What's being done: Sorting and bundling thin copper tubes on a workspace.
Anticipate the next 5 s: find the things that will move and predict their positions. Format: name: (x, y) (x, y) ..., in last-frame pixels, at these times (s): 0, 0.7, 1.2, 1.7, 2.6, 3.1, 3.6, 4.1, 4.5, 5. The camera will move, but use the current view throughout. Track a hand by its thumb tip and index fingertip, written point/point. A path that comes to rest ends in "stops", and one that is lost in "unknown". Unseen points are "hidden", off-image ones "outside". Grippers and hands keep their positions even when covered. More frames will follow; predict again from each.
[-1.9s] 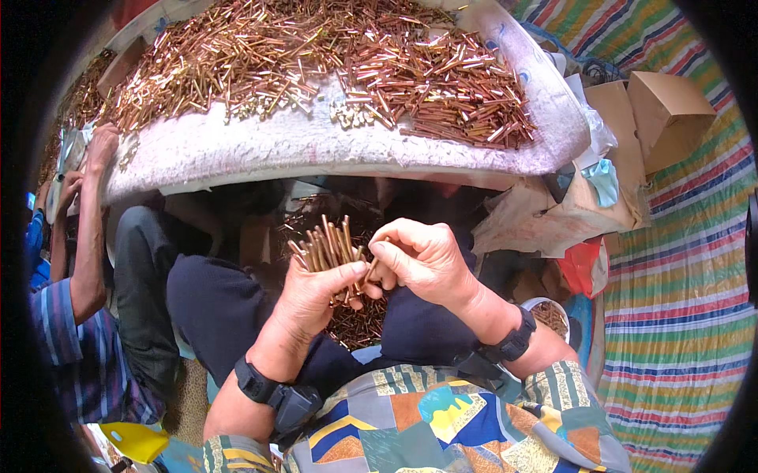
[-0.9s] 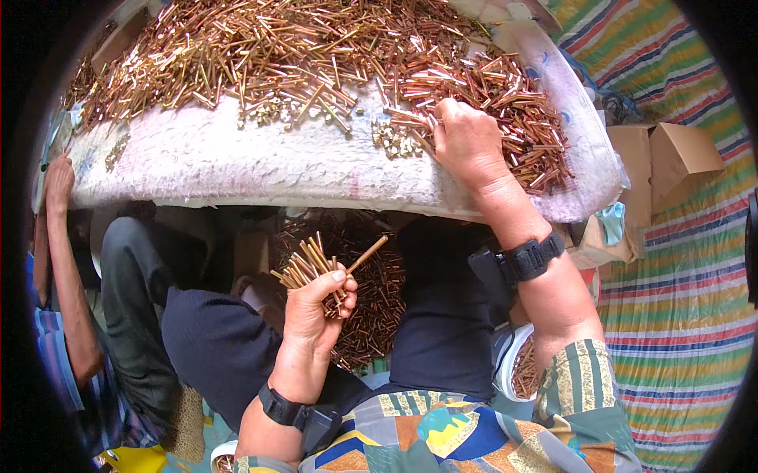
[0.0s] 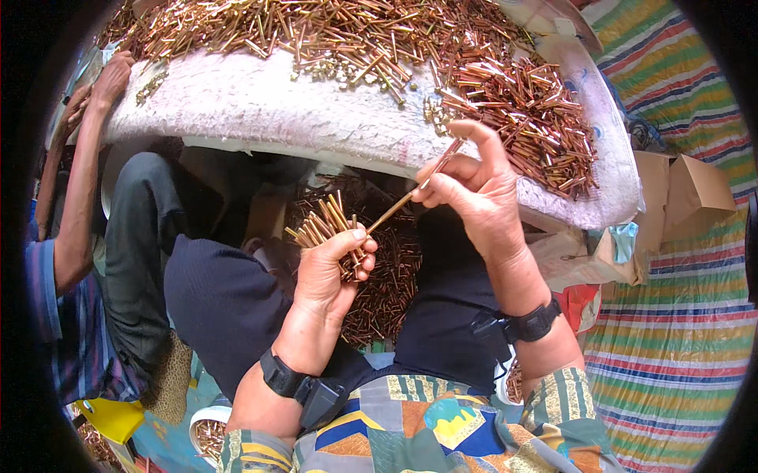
bundle of thin brass rods: (329, 229) (314, 226) (305, 218) (318, 222) (333, 222) (344, 228) (345, 231) (359, 235) (333, 221) (379, 238)
thin brass rod: (390, 213) (362, 230) (367, 208) (383, 210) (399, 226) (409, 239) (409, 245) hidden hidden hidden
copper tube: (442, 162) (373, 220) (369, 206) (383, 210) (401, 225) (411, 238) (411, 245) hidden hidden hidden
thin brass rod: hidden hidden hidden hidden hidden hidden hidden hidden (415, 249) (435, 244)
left hand: (361, 231)/(361, 227) (349, 232)/(349, 225) (338, 223)/(341, 221) (354, 224)/(356, 221) (369, 234)/(369, 226) (381, 244)/(378, 237) (381, 247)/(378, 241) (396, 256)/(391, 248) (357, 217)/(362, 213) (406, 248)/(406, 247)
right hand: (436, 177)/(449, 136) (377, 206)/(400, 215) (417, 85)/(423, 84) (420, 189)/(409, 182) (423, 208)/(437, 213) (431, 232)/(438, 235) (432, 226)/(448, 251) (386, 239)/(398, 240) (446, 238)/(446, 238) (515, 216)/(517, 217)

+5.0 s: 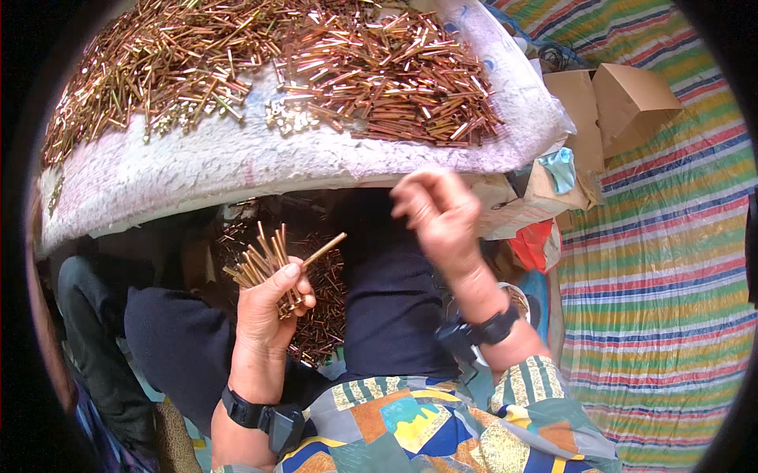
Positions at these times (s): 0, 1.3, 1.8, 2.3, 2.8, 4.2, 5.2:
bundle of thin brass rods: (265, 264) (252, 263) (233, 266) (220, 266) (225, 265) (234, 266) (244, 267)
thin brass rod: (324, 250) (312, 237) (280, 258) (276, 238) (280, 236) (293, 244) (305, 257)
copper tube: hidden (354, 197) (287, 252) (274, 240) (277, 238) (291, 246) (305, 257)
left hand: (293, 265)/(298, 262) (280, 258)/(288, 256) (262, 262)/(268, 256) (245, 259)/(254, 254) (249, 258)/(257, 255) (265, 260)/(271, 256) (278, 265)/(275, 261)
right hand: (403, 190)/(407, 190) (356, 199)/(363, 171) (297, 236)/(303, 244) (304, 123)/(306, 116) (321, 120)/(313, 115) (321, 228)/(318, 226) (332, 231)/(344, 240)

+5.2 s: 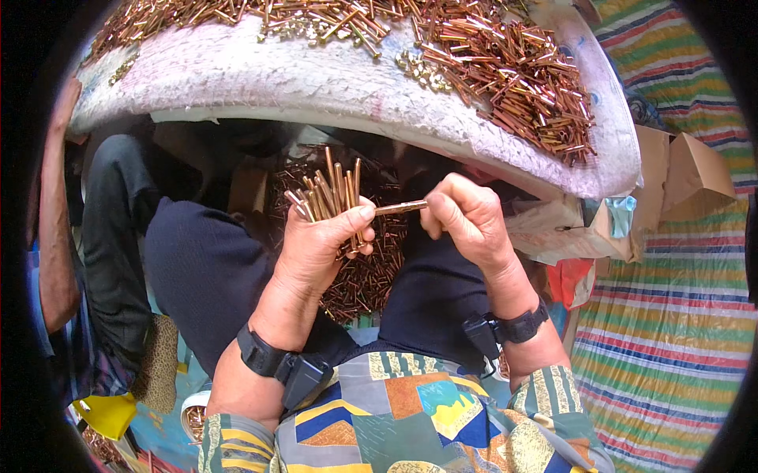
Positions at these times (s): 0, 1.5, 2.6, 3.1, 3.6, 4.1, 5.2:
bundle of thin brass rods: (330, 197) (360, 207) (359, 203) (348, 201) (326, 191) (238, 182) (145, 267)
thin brass rod: hidden (420, 211) (416, 201) (411, 192) (390, 181) hidden hidden
copper tube: hidden hidden (581, 155) (464, 161) (392, 194) (453, 145) hidden
left hand: (370, 207)/(365, 202) (395, 220)/(396, 219) (386, 209)/(390, 212) (377, 204)/(384, 207) (360, 194)/(365, 192) (265, 160)/(272, 166) (140, 253)/(152, 244)
right hand: (437, 191)/(442, 205) (442, 193)/(440, 201) (572, 160)/(575, 156) (458, 167)/(479, 136) (412, 175)/(412, 172) (482, 117)/(470, 125) (308, 220)/(315, 220)

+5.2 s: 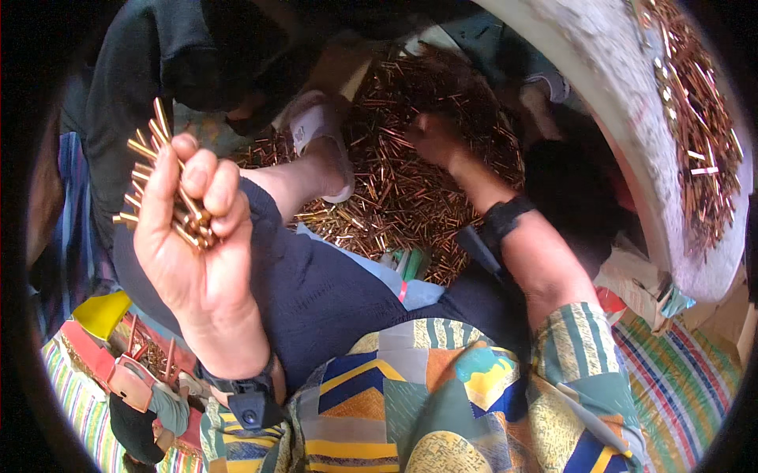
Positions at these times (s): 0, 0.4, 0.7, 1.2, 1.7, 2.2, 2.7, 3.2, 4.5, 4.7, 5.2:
bundle of thin brass rods: (163, 183) (196, 166) (206, 158) (279, 139) (540, 195) (562, 179) (541, 167) (544, 162) (516, 143) (532, 158) (542, 169)
thin brass rod: hidden hidden hidden (383, 128) (593, 251) (606, 226) (605, 211) (592, 212) (600, 177) (614, 207) (607, 223)
copper tube: hidden hidden hidden hidden hidden (655, 252) (670, 251) (597, 213) (596, 177) (611, 207) (606, 222)
left hand: (156, 158)/(183, 143) (211, 155)/(230, 154) (223, 152)/(245, 151) (344, 130)/(347, 130) (573, 235)/(562, 223) (586, 208)/(582, 204) (577, 194)/(573, 194) (579, 192)/(576, 189) (559, 168)/(559, 169) (570, 187)/(566, 188) (577, 205)/(570, 198)
right hand: (408, 131)/(415, 133) (391, 179)/(395, 179) (380, 167)/(383, 162) (393, 149)/(399, 141) (665, 244)/(631, 244) (672, 234)/(654, 227) (695, 235)/(674, 240) (634, 209)/(625, 194) (664, 211)/(667, 203) (644, 227)/(656, 230) (634, 234)/(650, 225)

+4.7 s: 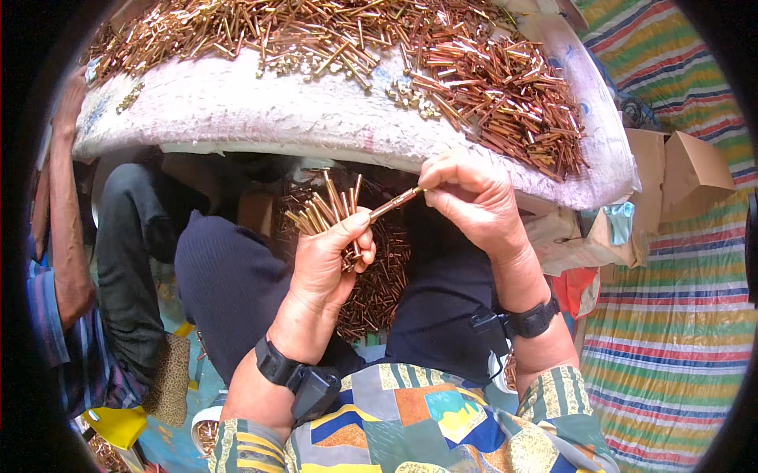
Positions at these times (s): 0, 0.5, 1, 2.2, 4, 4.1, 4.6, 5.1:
bundle of thin brass rods: (328, 213) (336, 215) (339, 221) (355, 222) (334, 226) (337, 228) (344, 225) (367, 229)
thin brass rod: (396, 202) (404, 215) (408, 224) (426, 233) (402, 240) (407, 241) (407, 242) hidden
copper tube: (393, 203) (403, 215) (406, 224) (424, 232) (401, 240) (406, 241) (407, 242) hidden
left hand: (361, 213)/(367, 215) (372, 219)/(373, 219) (371, 227)/(376, 227) (387, 232)/(391, 232) (372, 237)/(372, 234) (375, 239)/(375, 234) (382, 242)/(380, 233) (401, 244)/(402, 237)
right hand: (429, 195)/(429, 189) (436, 205)/(435, 189) (438, 218)/(437, 210) (458, 226)/(461, 218) (434, 233)/(439, 231) (432, 236)/(438, 241) (434, 230)/(453, 250) (438, 211)/(441, 221)

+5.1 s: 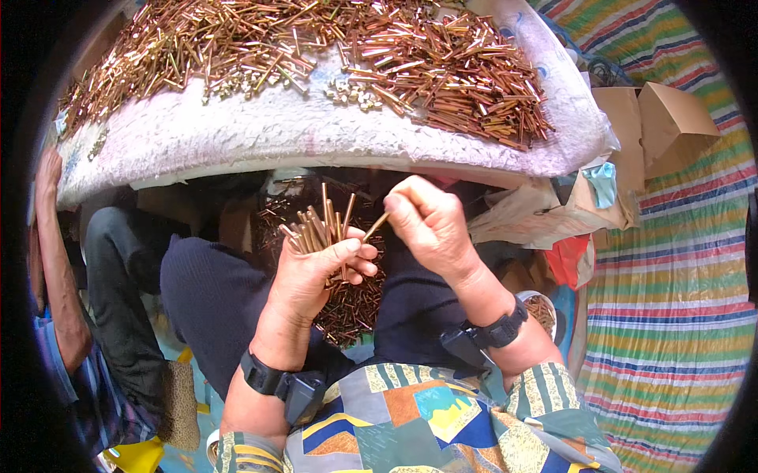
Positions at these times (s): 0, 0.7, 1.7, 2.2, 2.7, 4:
bundle of thin brass rods: (321, 231) (292, 227) (271, 230) (228, 231) (207, 259) (190, 289)
thin brass rod: (375, 226) (348, 202) (338, 207) (274, 184) (237, 205) (209, 248)
copper tube: hidden hidden (336, 208) (273, 186) (236, 207) (209, 250)
left hand: (356, 240)/(359, 233) (324, 225)/(329, 225) (307, 225)/(311, 221) (249, 212)/(261, 209) (218, 237)/(232, 231) (196, 276)/(207, 269)
right hand: (388, 201)/(394, 211) (401, 103)/(408, 99) (396, 139)/(392, 142) (407, 151)/(406, 150) (350, 215)/(349, 217) (370, 253)/(374, 250)

